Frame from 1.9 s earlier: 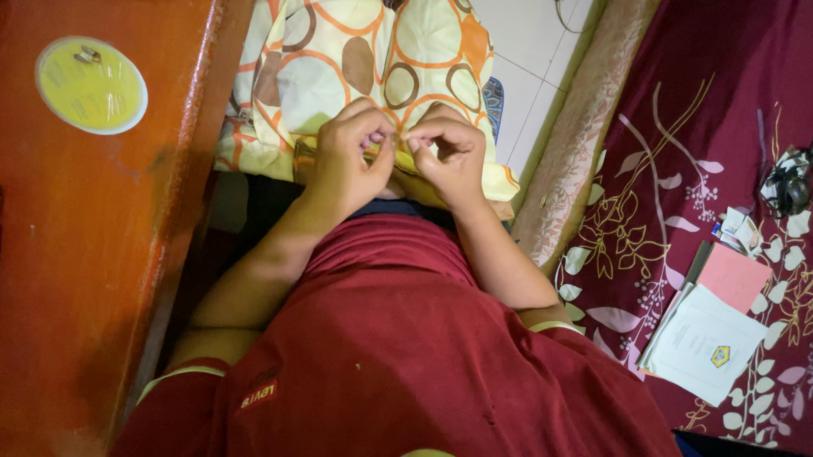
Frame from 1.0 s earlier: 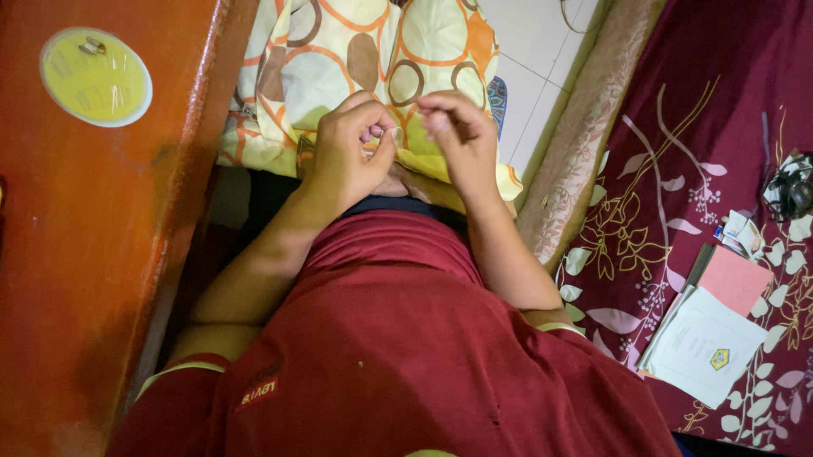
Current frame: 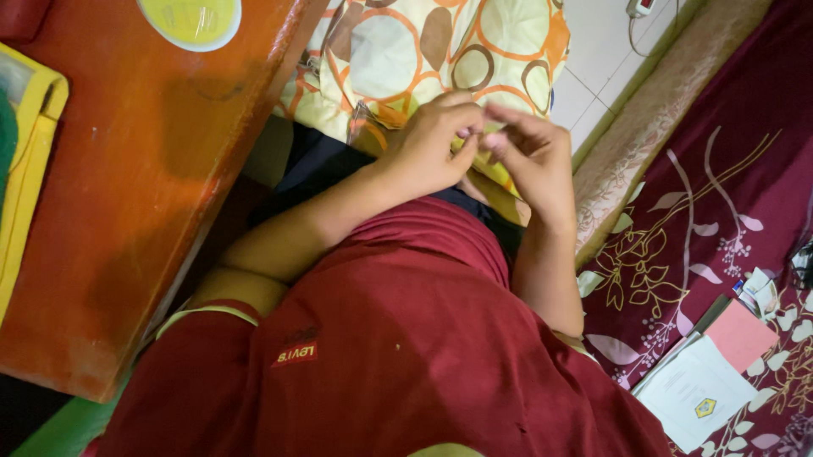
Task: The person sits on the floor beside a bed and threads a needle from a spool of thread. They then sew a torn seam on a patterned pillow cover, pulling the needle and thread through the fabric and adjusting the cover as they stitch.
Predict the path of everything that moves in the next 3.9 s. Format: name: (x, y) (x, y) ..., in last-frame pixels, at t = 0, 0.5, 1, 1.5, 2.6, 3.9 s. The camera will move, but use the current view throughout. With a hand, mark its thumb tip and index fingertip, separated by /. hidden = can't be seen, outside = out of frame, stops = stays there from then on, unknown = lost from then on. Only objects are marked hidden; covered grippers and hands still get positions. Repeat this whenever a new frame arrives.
sewing needle with white thread: (483, 131) (482, 139) (477, 128) (464, 120) (458, 124) (455, 104)
left hand: (475, 139)/(471, 133) (473, 138)/(471, 133) (468, 135)/(466, 132) (458, 122)/(456, 119) (455, 124)/(454, 121) (444, 105)/(444, 98)
right hand: (489, 136)/(489, 111) (492, 148)/(487, 142) (488, 130)/(487, 130) (468, 129)/(474, 121) (460, 130)/(476, 127) (528, 135)/(528, 132)

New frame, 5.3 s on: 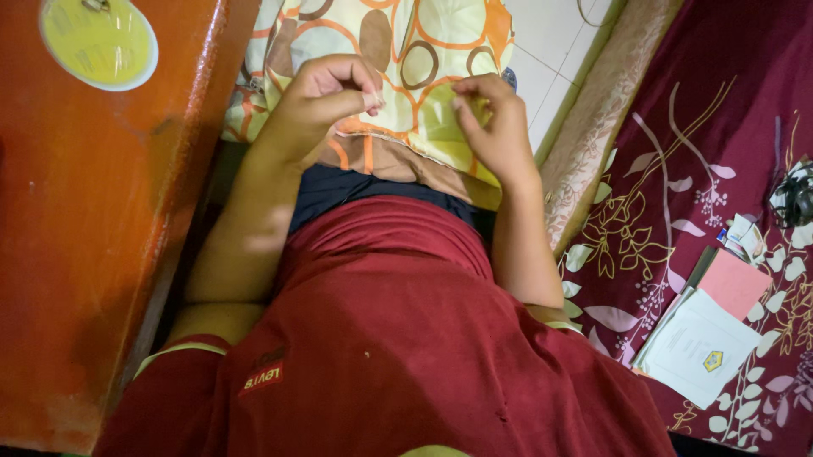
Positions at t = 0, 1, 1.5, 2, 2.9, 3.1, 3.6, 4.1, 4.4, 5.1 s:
sewing needle with white thread: (386, 104) (402, 117) (410, 116) (418, 74) (425, 61) (426, 57) (403, 59) (345, 62) (367, 93) (411, 93)
left hand: (371, 101)/(370, 100) (393, 125)/(391, 121) (392, 121)/(392, 121) (355, 80)/(359, 85) (347, 59)/(356, 62) (344, 56)/(352, 56) (324, 50)/(324, 50) (297, 50)/(295, 44) (195, 68)/(178, 35) (348, 64)/(348, 86)
right hand: (459, 104)/(460, 91) (409, 118)/(404, 112) (434, 113)/(433, 117) (487, 71)/(484, 77) (510, 67)/(508, 75) (522, 68)/(520, 76) (503, 75)/(500, 80) (485, 82)/(485, 87) (519, 97)/(519, 98) (564, 160)/(564, 169)

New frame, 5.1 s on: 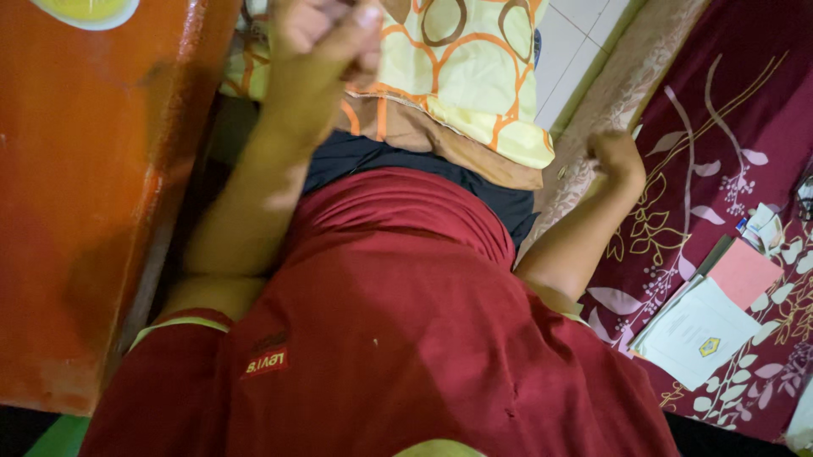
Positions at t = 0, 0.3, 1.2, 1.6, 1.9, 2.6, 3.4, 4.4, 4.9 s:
yellow circle-patterned pillow cover: (413, 76) (413, 76) (414, 72) (424, 52) (442, 54) (449, 56) (448, 45) stops
sewing needle with white thread: (429, 49) (443, 50) hidden hidden hidden hidden (500, 93) (512, 97) (509, 104)
left hand: (364, 9)/(363, 37) (421, 43)/(424, 47) (352, 107)/(341, 71) (365, 32)/(362, 23) (377, 55)/(380, 60) (379, 65)/(406, 33) (398, 64)/(424, 33) outside (368, 14)/outside
right hand: (585, 134)/(583, 144) (630, 86)/(628, 95) (573, 109)/(569, 107) (491, 103)/(482, 99) (551, 60)/(547, 64) (536, 122)/(532, 116) (512, 99)/(512, 91) (527, 109)/(530, 97) (525, 111)/(525, 103)

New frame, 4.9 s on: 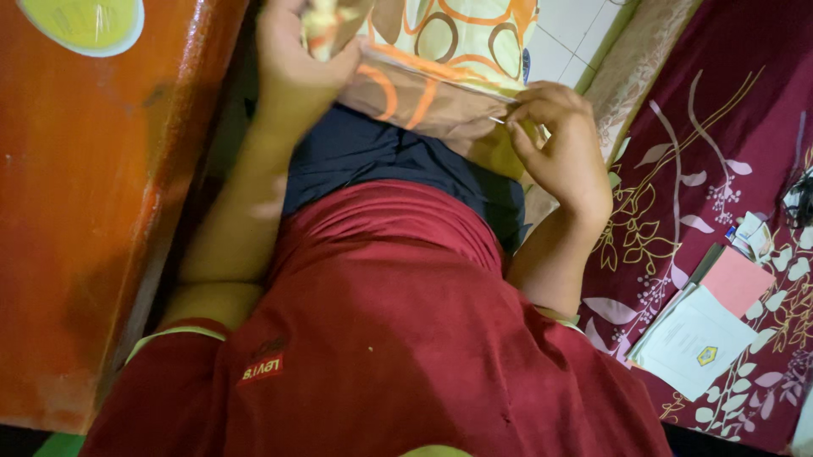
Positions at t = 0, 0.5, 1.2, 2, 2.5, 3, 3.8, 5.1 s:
yellow circle-patterned pillow cover: (432, 70) (413, 84) (395, 64) (416, 69) (430, 71) (422, 66) (428, 69) (421, 61)
sewing needle with white thread: (498, 121) (539, 144) (463, 132) (498, 127) (547, 121) (560, 120) (566, 109) hidden
left hand: (361, 39)/outside (332, 73)/(299, 0) (434, 147)/(424, 141) (414, 124)/(392, 114) (392, 91)/(411, 54) (374, 93)/(368, 68) (330, 53)/(335, 33) (322, 46)/(328, 16)
right hand: (513, 127)/(513, 119) (553, 152)/(550, 145) (482, 136)/(478, 129) (512, 132)/(506, 127) (557, 124)/(559, 121) (568, 121)/(570, 115) (578, 111)/(578, 109) (578, 61)/(575, 70)

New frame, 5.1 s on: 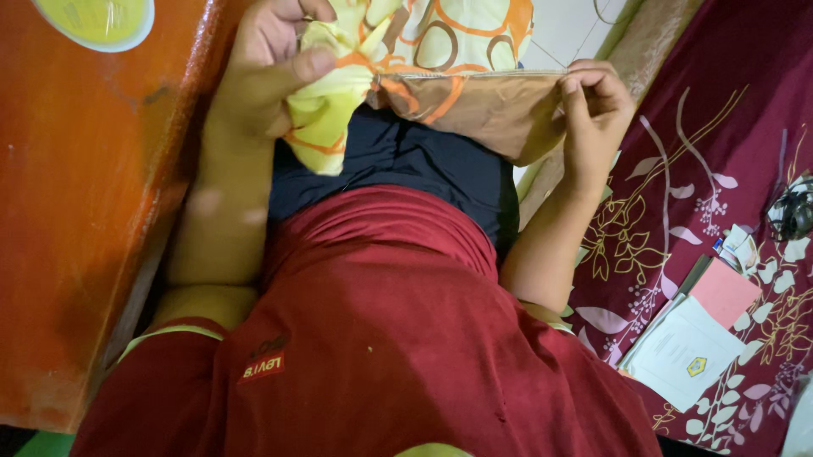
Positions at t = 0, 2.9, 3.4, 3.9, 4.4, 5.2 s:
yellow circle-patterned pillow cover: (419, 74) (460, 62) (437, 46) (431, 56) (432, 61) (420, 50)
left hand: (325, 57)/(331, 28) outside outside (371, 15)/outside (364, 5)/outside (430, 107)/(423, 106)
right hand: (570, 78)/(567, 86) (423, 147)/(424, 151) (473, 127)/(469, 127) (477, 76)/(466, 73) (494, 79)/(484, 79) (511, 60)/(496, 58)

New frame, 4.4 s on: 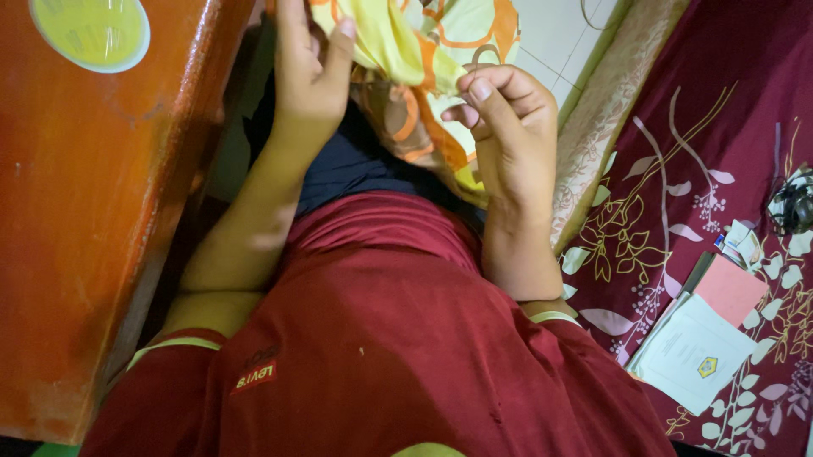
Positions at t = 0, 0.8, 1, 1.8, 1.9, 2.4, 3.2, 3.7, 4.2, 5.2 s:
yellow circle-patterned pillow cover: (419, 70) (407, 60) (405, 66) (410, 51) (409, 50) (436, 88) (421, 85) (428, 85) (445, 70) (430, 65)
sewing needle with white thread: hidden (468, 82) (491, 65) (433, 143) (431, 138) (445, 157) (489, 129) (488, 134) (524, 120) (513, 133)
left hand: (352, 20)/outside (419, 114)/(413, 114) (413, 122)/(417, 130) (420, 122)/(434, 106) (421, 127)/(435, 116) (418, 145)/(432, 86) (399, 204)/(378, 165) (427, 176)/(433, 161) (376, 88)/(370, 81) (451, 151)/(456, 114)
right hand: (480, 84)/(471, 85) (496, 66)/(481, 64) (518, 54)/(503, 51) (452, 130)/(447, 123) (448, 121)/(444, 114) (470, 128)/(468, 126) (504, 91)/(494, 97) (484, 95)/(477, 107) (537, 85)/(530, 89) (529, 97)/(521, 99)

